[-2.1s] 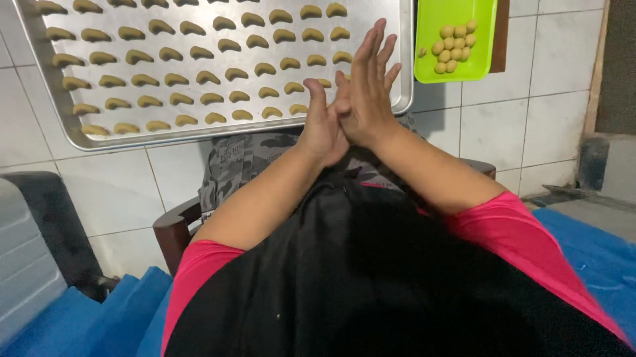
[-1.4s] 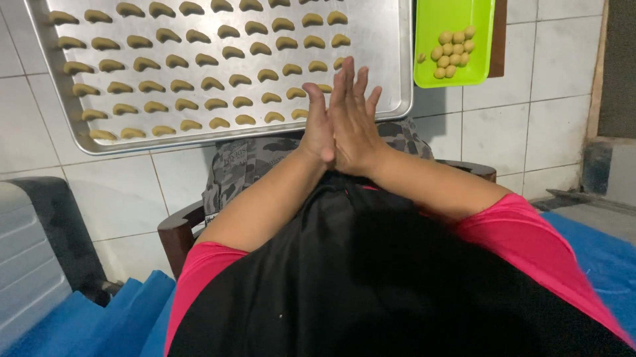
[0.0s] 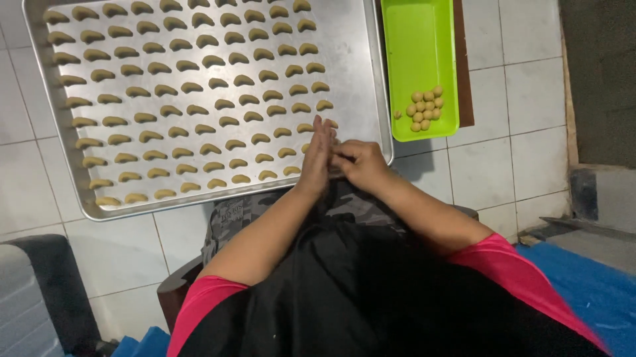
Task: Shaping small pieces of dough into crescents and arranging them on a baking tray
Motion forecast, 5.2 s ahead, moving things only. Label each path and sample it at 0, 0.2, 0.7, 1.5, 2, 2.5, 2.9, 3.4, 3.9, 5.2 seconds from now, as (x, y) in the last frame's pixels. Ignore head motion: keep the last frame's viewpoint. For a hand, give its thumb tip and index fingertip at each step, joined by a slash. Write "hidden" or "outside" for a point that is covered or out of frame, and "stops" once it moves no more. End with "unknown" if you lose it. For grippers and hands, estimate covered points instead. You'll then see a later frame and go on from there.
small dough piece: hidden (342, 94) (333, 62) stops
small dough piece: (417, 96) (417, 96) (417, 96) (417, 96) (386, 117) (345, 143) hidden hidden hidden hidden
left hand: (323, 133)/(317, 117) (297, 117)/(297, 105) (296, 116)/(295, 106) (302, 119)/(301, 111) (312, 128)/(314, 119) (298, 123)/(329, 118) (276, 135)/(336, 128) (278, 147)/(341, 130) (281, 138)/(341, 130) (279, 148)/(347, 146)
right hand: (331, 157)/(329, 155) (342, 96)/(342, 87) (336, 65)/(335, 55) (339, 72)/(348, 43) (408, 100)/(409, 86) (341, 148)/(346, 137) (295, 179)/(292, 132) (309, 162)/(339, 107) (305, 236)/(313, 149) (300, 189)/(326, 131)

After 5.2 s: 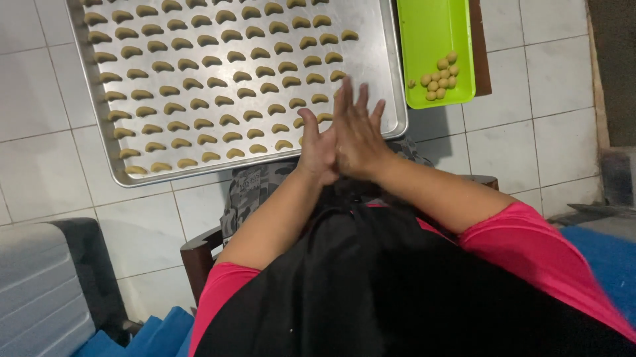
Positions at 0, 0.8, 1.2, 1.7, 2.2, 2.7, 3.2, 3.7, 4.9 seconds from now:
left hand: (295, 106)/(362, 103) (309, 112)/(366, 106) (320, 179)/(316, 108) (297, 107)/(364, 104) (300, 104)/(348, 96) (301, 110)/(358, 99) (297, 108)/(342, 100) (302, 109)/(359, 96) (297, 103)/(339, 96)
right hand: (316, 149)/(340, 89) (309, 137)/(344, 80) (316, 137)/(349, 80) (327, 141)/(349, 73) (315, 192)/(324, 113) (332, 135)/(352, 71) (315, 188)/(325, 114) (328, 133)/(352, 67) (316, 185)/(321, 110)

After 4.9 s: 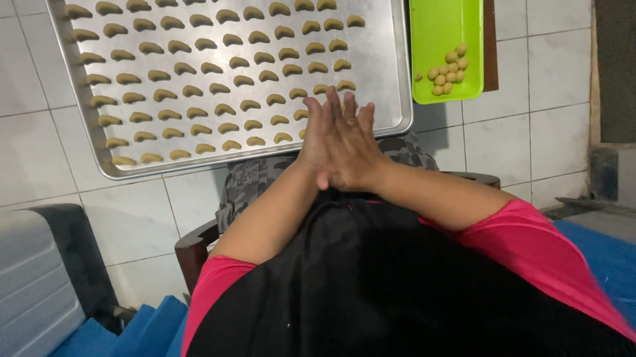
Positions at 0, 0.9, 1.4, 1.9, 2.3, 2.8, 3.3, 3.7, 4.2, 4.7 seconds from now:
left hand: (301, 97)/(345, 90) (303, 90)/(354, 87) (309, 100)/(365, 90) (301, 93)/(362, 99) (293, 97)/(339, 102) (296, 92)/(362, 80) (299, 97)/(342, 72) (305, 98)/(361, 73) (304, 88)/(360, 75) (304, 93)/(345, 69)
right hand: (319, 186)/(327, 106) (317, 189)/(313, 103) (325, 123)/(349, 59) (343, 113)/(333, 63) (337, 151)/(326, 146) (353, 124)/(338, 70) (328, 165)/(339, 87) (337, 132)/(359, 65) (323, 177)/(339, 94) (322, 153)/(344, 76)

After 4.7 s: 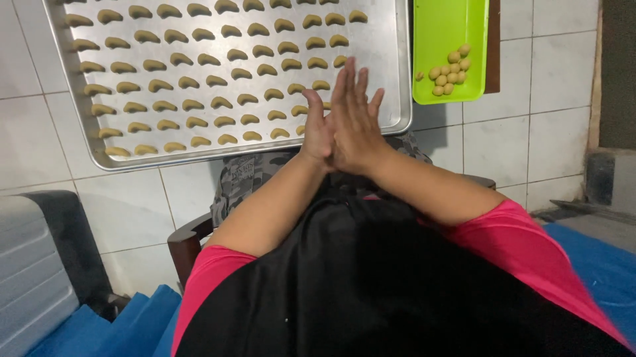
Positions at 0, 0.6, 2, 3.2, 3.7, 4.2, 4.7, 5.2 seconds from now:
small dough piece: hidden (344, 121) (361, 35) (360, 41) stops
small dough piece: (464, 51) (464, 51) (464, 51) hidden (339, 124) hidden hidden hidden
left hand: (302, 91)/(345, 66) (301, 86)/(352, 75) (318, 65)/(323, 55) (320, 74)/(324, 66) (305, 77)/(364, 80) (290, 74)/(349, 62) (296, 74)/(368, 67) (295, 79)/(355, 66)
right hand: (318, 153)/(343, 75) (337, 138)/(342, 108) (361, 40)/(362, 32) (438, 41)/(452, 31) (348, 96)/(346, 54) (305, 143)/(334, 75) (306, 139)/(339, 57) (329, 103)/(364, 36)

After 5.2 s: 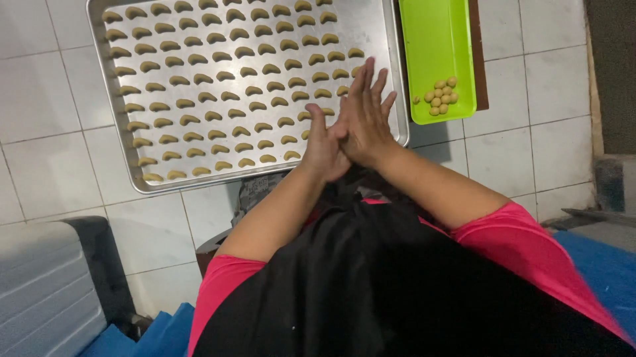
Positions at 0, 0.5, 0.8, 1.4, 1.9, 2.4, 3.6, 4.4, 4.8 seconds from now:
small dough piece: hidden hidden hidden hidden hidden hidden (337, 134) (349, 65) (354, 36)
left hand: (305, 107)/(356, 93) (307, 104)/(343, 110) (309, 102)/(346, 107) (302, 102)/(368, 97) (302, 110)/(356, 94) (306, 103)/(358, 96) (297, 102)/(350, 94) (346, 98)/(344, 89) (311, 82)/(311, 78)
right hand: (335, 125)/(362, 69) (321, 187)/(331, 113) (323, 188)/(333, 112) (317, 192)/(330, 110) (338, 126)/(368, 66) (320, 190)/(331, 112) (346, 115)/(351, 76) (352, 129)/(350, 132) (354, 40)/(356, 31)

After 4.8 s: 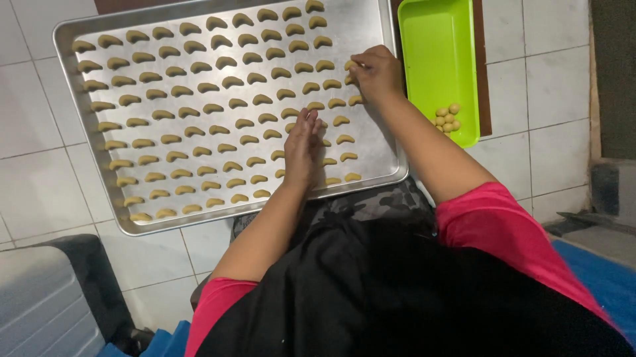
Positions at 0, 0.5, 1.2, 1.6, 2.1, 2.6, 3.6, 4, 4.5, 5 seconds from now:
small dough piece: (454, 109) (454, 109) (399, 150) (353, 183) hidden hidden hidden hidden hidden hidden
left hand: (305, 122)/(305, 110) (309, 125)/(304, 114) (326, 135)/(322, 124) (331, 133)/(354, 124) (295, 162)/(364, 158) (306, 164)/(374, 159) (301, 158)/(349, 142) (299, 154)/(370, 148) (302, 161)/(367, 149) (305, 166)/(364, 147)
right hand: (351, 66)/(352, 57) (348, 68)/(352, 47) (442, 107)/(447, 106) (349, 174)/(351, 167) (327, 204)/(335, 153) (326, 259)/(334, 175) (326, 240)/(340, 168) (329, 209)/(352, 138) (315, 238)/(331, 160) (344, 195)/(364, 126)

